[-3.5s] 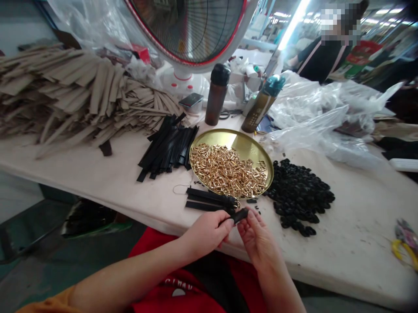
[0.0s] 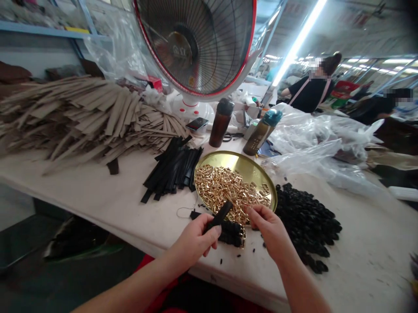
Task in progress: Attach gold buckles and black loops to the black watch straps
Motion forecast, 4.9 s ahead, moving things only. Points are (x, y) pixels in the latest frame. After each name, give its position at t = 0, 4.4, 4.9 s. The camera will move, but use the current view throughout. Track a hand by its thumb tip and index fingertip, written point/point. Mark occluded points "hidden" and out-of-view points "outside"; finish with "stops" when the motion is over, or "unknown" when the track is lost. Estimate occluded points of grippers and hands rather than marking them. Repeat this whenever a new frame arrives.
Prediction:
black watch strap: (217, 219) hidden (241, 293)

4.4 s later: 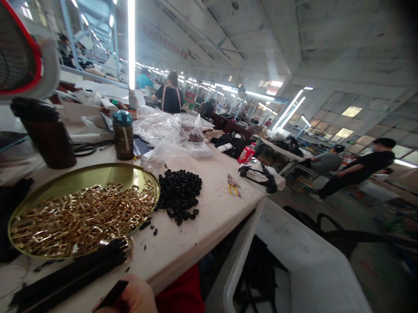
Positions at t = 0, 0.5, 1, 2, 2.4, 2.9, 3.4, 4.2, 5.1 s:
black watch strap: hidden outside outside outside outside outside (94, 304) (94, 309) (95, 287)
gold buckle: hidden hidden outside outside outside hidden hidden hidden (89, 292)
black keeper loop: hidden hidden hidden hidden hidden hidden (159, 210) (113, 284) (94, 288)

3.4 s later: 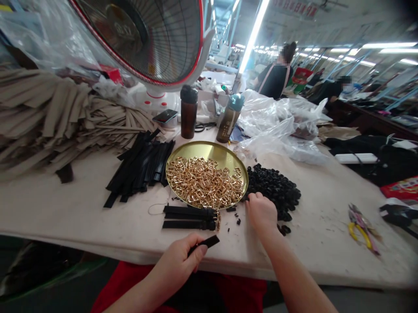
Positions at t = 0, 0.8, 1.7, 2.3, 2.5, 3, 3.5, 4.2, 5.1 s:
black watch strap: (202, 245) (208, 253) (208, 237) (197, 263) (195, 272) (198, 284) (201, 278) (203, 267) (210, 292)
gold buckle: hidden hidden (204, 236) (211, 261) (210, 270) (227, 277) (223, 277) (227, 267) (235, 287)
black keeper loop: (248, 198) (220, 246) (208, 237) (207, 267) (205, 277) (204, 277) (203, 277) (207, 266) (213, 291)
left hand: (205, 246)/(205, 252) (204, 264)/(209, 263) (203, 243)/(203, 235) (202, 264)/(200, 260) (201, 276)/(199, 269) (201, 302)/(200, 276) (200, 284)/(200, 278) (204, 269)/(204, 272) (208, 293)/(196, 312)
right hand: (250, 201)/(250, 203) (217, 252)/(222, 250) (212, 237)/(211, 235) (208, 270)/(200, 265) (208, 283)/(206, 278) (205, 278)/(208, 271) (208, 275)/(207, 274) (213, 260)/(214, 263) (218, 281)/(219, 288)

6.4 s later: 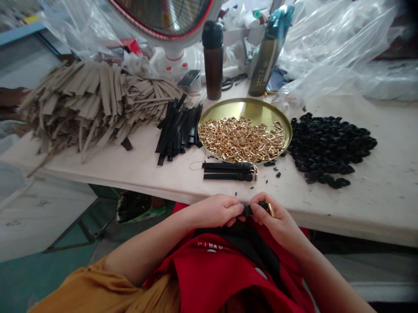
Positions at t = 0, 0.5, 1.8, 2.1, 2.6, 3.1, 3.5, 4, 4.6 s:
black watch strap: (244, 210) (243, 207) (238, 203) (238, 204) (241, 204) (241, 204) (240, 200) (236, 215) (214, 227)
gold buckle: (270, 210) (269, 205) (261, 202) (261, 204) (264, 203) (264, 207) (267, 205) (265, 215) (255, 223)
black keeper loop: (247, 210) (247, 207) (241, 202) (241, 204) (244, 204) (244, 204) (244, 200) (242, 212) (231, 224)
left hand: (244, 208)/(241, 222) (247, 205)/(245, 220) (241, 198)/(231, 212) (239, 203)/(231, 216) (240, 202)/(233, 213) (243, 207)/(235, 218) (237, 199)/(242, 202) (236, 211)/(238, 213) (242, 204)/(239, 209)
right hand: (252, 205)/(252, 210) (252, 201)/(252, 206) (245, 196)/(246, 202) (245, 199)/(246, 203) (248, 198)/(250, 204) (249, 202)/(250, 203) (251, 203)/(251, 201) (249, 212)/(249, 215) (241, 216)/(243, 221)

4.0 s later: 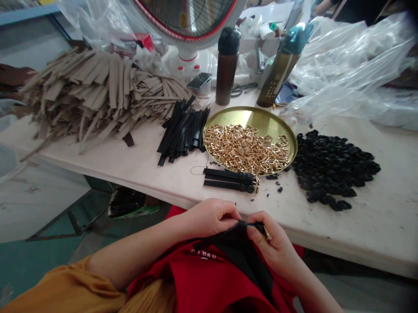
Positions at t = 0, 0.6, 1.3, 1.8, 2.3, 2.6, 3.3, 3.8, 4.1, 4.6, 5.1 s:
black watch strap: (235, 228) (212, 240) (244, 211) (236, 201) (231, 205) (232, 200) (229, 204) (231, 209) (231, 200) (224, 184) (225, 181)
gold buckle: (266, 232) (255, 239) (268, 221) (274, 219) (265, 224) (268, 219) (266, 218) (262, 227) (259, 215) (254, 196) (254, 186)
black keeper loop: (242, 226) (230, 237) (252, 211) (252, 208) (246, 211) (248, 208) (248, 209) (249, 214) (250, 209) (241, 190) hidden
left hand: (236, 224)/(238, 226) (243, 218)/(240, 222) (255, 221)/(250, 218) (250, 217)/(247, 210) (246, 210)/(242, 208) (248, 207)/(244, 204) (244, 208)/(243, 207) (247, 213)/(247, 214) (247, 211)/(248, 207) (244, 192)/(241, 195) (209, 161)/(207, 173)
right hand: (250, 227)/(249, 230) (242, 231)/(242, 236) (257, 211)/(250, 213) (260, 211)/(254, 214) (250, 214)/(249, 216) (252, 210)/(250, 213) (253, 212)/(250, 216) (249, 217)/(247, 215) (255, 209)/(250, 213) (246, 189)/(243, 187) (241, 186)/(256, 175)

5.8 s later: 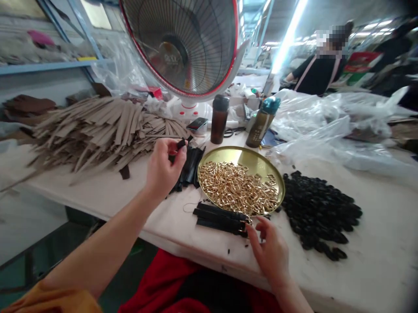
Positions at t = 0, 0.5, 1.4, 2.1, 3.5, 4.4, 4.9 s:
black watch strap: (181, 145) (210, 261) (248, 216) (252, 223) (240, 235) (223, 198) (223, 229)
black keeper loop: hidden (308, 210) (273, 217) (269, 224) (269, 224) (269, 224) hidden
black keeper loop: hidden hidden hidden (292, 201) (244, 235) hidden hidden
gold buckle: hidden hidden hidden hidden hidden (256, 181) (246, 225)
left hand: (184, 151)/(179, 146) (211, 265)/(211, 276) (250, 220)/(248, 226) (256, 226)/(255, 232) (237, 237)/(237, 245) (234, 194)/(232, 198) (246, 224)/(240, 229)
right hand: (251, 228)/(257, 218) (307, 212)/(308, 209) (279, 210)/(278, 204) (293, 199)/(295, 200) (243, 236)/(244, 235) (254, 183)/(255, 186) (244, 231)/(245, 226)

